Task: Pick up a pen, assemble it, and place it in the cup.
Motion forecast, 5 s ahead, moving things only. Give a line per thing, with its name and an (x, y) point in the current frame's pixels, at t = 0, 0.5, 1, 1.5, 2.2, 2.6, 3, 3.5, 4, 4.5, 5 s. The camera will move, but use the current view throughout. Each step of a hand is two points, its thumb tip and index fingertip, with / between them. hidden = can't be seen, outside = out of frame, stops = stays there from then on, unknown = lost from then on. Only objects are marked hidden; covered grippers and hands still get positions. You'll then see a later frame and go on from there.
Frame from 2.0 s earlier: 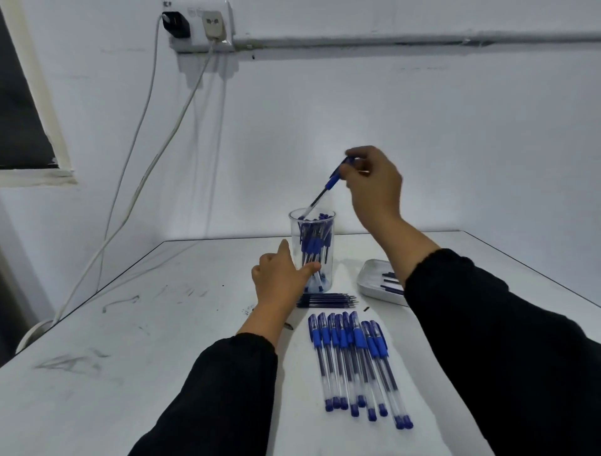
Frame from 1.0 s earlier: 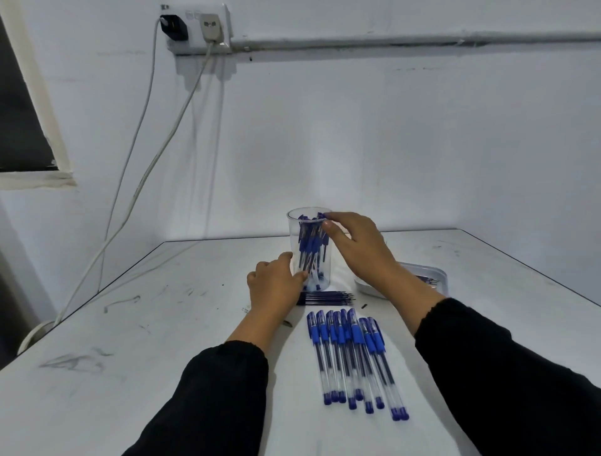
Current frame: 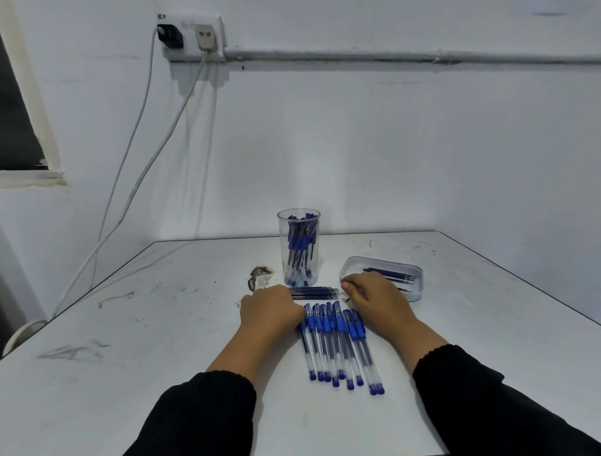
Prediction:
blue gel pen: (304, 342) (296, 342) (282, 297) (285, 293) (271, 296) (280, 288) (285, 287) (284, 287) (288, 292) (288, 292) (282, 293)
clear pen cap with blue clip: hidden hidden (312, 281) (328, 284) (353, 299) hidden hidden hidden hidden hidden (353, 298)
silver pen tip cone: hidden hidden hidden hidden hidden hidden hidden hidden (332, 288) (331, 288) (366, 296)
left hand: (292, 309)/(287, 313) (296, 307)/(289, 310) (309, 279)/(311, 279) (324, 279)/(325, 276) (311, 280)/(313, 274) (315, 282)/(317, 278) (323, 282)/(321, 278) (320, 281)/(320, 278) (324, 282)/(323, 280) (325, 284)/(325, 282) (317, 280)/(317, 278)
right hand: (346, 281)/(342, 280) (344, 281)/(340, 279) (342, 280)/(337, 276) (331, 284)/(327, 279) (362, 292)/(359, 298) (334, 276)/(330, 278) (325, 285)/(323, 283) (326, 282)/(324, 278) (331, 291)/(331, 283) (331, 289)/(330, 284) (369, 290)/(357, 291)

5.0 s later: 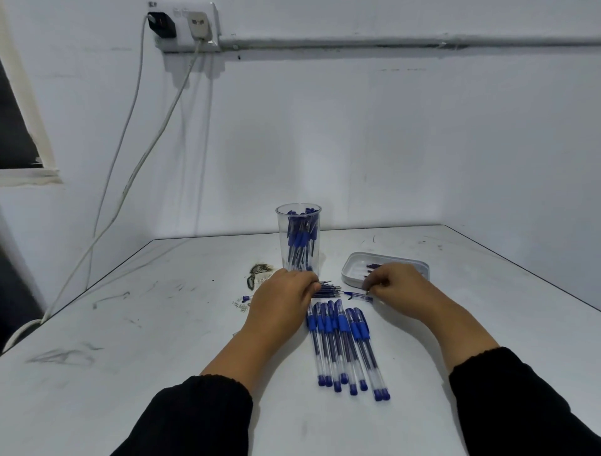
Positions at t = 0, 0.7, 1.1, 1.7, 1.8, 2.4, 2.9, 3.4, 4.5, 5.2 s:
blue gel pen: (281, 291) (280, 287) (282, 287) (234, 276) (236, 276) (240, 276) (239, 276) (240, 276) (246, 278) (269, 283)
blue ink refill: hidden hidden (327, 285) (314, 286) (311, 287) (306, 297) (307, 300) (306, 303) (312, 296) hidden
left hand: (318, 278)/(318, 275) (312, 279)/(317, 267) (315, 283)/(321, 276) (257, 266)/(266, 258) (259, 265)/(268, 258) (262, 265)/(270, 258) (262, 264)/(270, 258) (263, 265)/(271, 259) (270, 265)/(277, 259) (296, 272)/(303, 266)
right hand: (373, 287)/(360, 289) (362, 283)/(353, 281) (329, 286)/(328, 282) (352, 279)/(349, 279) (343, 283)/(341, 282) (329, 288)/(335, 286) (327, 291)/(332, 288) (330, 292)/(334, 290) (339, 277)/(344, 280) (395, 279)/(385, 277)

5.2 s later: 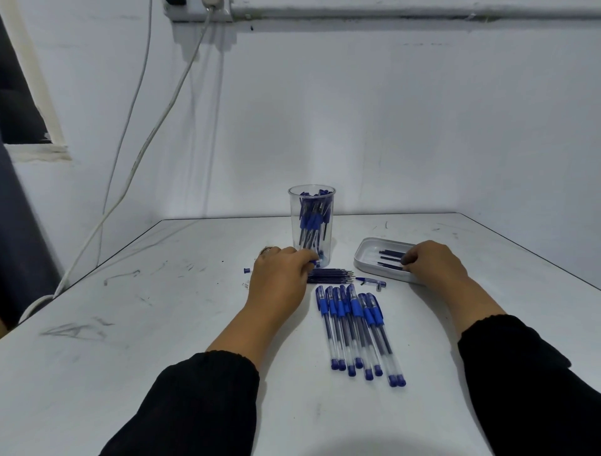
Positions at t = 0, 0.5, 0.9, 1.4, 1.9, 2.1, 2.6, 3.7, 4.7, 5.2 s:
blue gel pen: (281, 265) (284, 263) (284, 262) (283, 261) (284, 262) (283, 261) (284, 262) (293, 264) (294, 263) (297, 262)
silver pen tip cone: (379, 287) (379, 287) (379, 287) (379, 287) (379, 287) (379, 287) (379, 287) hidden (348, 257) (341, 259)
blue ink refill: (393, 253) (389, 251) (349, 251) (351, 255) (352, 253) (352, 253) (350, 255) (334, 261) (334, 259) hidden
right hand: (409, 266)/(399, 264) (407, 256)/(396, 254) (369, 253)/(349, 248) (373, 254)/(353, 253) (376, 256)/(353, 253) (375, 256)/(352, 254) (374, 258)/(351, 254) (348, 261)/(339, 259) (350, 258)/(349, 252) (342, 254)/(340, 261)

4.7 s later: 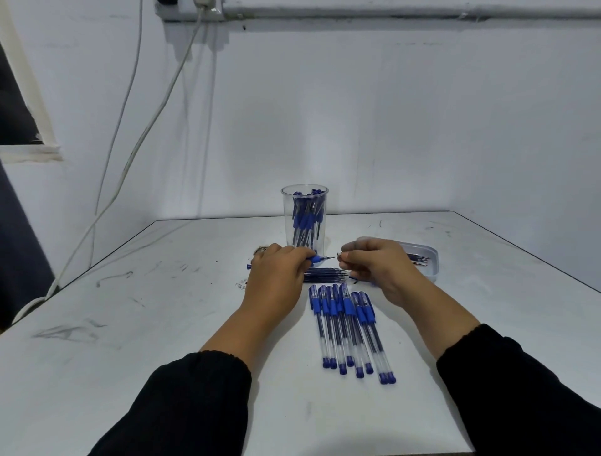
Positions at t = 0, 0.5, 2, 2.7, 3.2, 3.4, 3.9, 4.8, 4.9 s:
blue gel pen: (286, 262) (290, 261) (292, 260) (294, 259) (294, 260) (292, 260) (292, 261) (304, 260) (303, 261)
clear pen cap with blue clip: hidden hidden hidden hidden (360, 278) (356, 259) (337, 255) stops
right hand: (342, 257)/(341, 251) (335, 253)/(333, 260) (334, 250)/(331, 264) (344, 239)/(339, 262) (370, 280)/(365, 277) (365, 262)/(359, 266) (347, 255)/(341, 255) (339, 261)/(339, 251) (339, 259)/(338, 251)

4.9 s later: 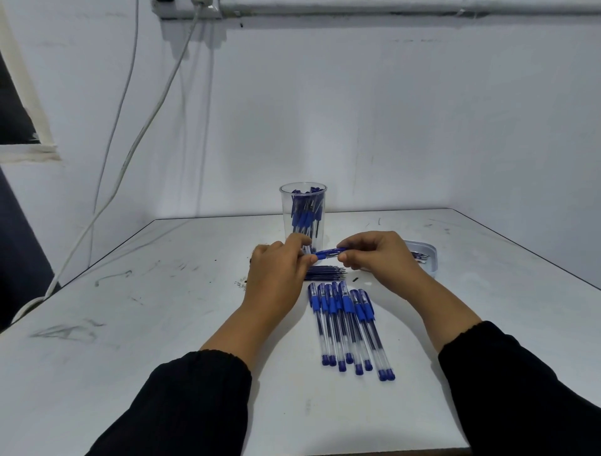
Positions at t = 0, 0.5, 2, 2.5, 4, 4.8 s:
blue gel pen: (302, 259) (301, 260) (344, 167) (300, 210) hidden hidden
blue gel pen: (318, 324) (318, 324) (318, 324) (318, 324) (309, 323) (281, 285)
clear pen cap with blue clip: (335, 252) (331, 256) (374, 156) hidden hidden hidden
clear pen cap with blue clip: (313, 291) (313, 291) (313, 291) (313, 291) (309, 290) (318, 267)
left hand: (312, 247)/(309, 238) (312, 249)/(310, 239) (307, 232)/(277, 207) (311, 231)/(278, 208) (310, 289)/(302, 294) (313, 265)/(308, 273)
right hand: (338, 257)/(337, 249) (339, 260)/(336, 253) (380, 159)/(387, 154) (301, 174)/(298, 175) (363, 281)/(354, 280) (361, 279)/(352, 276)

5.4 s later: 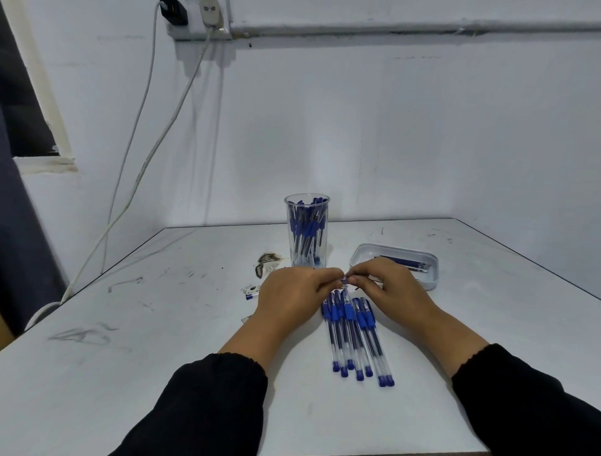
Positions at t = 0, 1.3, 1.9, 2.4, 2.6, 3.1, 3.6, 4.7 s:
blue gel pen: (297, 287) (302, 276) (299, 275) (300, 275) (300, 275) (297, 273) (297, 274) (288, 268)
clear pen cap with blue clip: (345, 277) hidden hidden hidden hidden hidden (364, 283) (364, 283)
silver pen tip cone: hidden hidden (340, 272) (342, 272) (344, 272) (348, 268) (366, 284) hidden
left hand: (344, 275)/(345, 271) (336, 272)/(333, 269) (332, 267)/(329, 265) (333, 267)/(331, 265) (333, 267)/(329, 266) (330, 264)/(327, 264) (327, 263)/(324, 264) (310, 264)/(318, 258)
right hand: (349, 276)/(343, 273) (335, 268)/(333, 281) (343, 268)/(339, 271) (344, 266)/(339, 266) (342, 272)/(339, 265) (350, 270)/(346, 264) (367, 279)/(361, 281) (363, 267)/(360, 267)

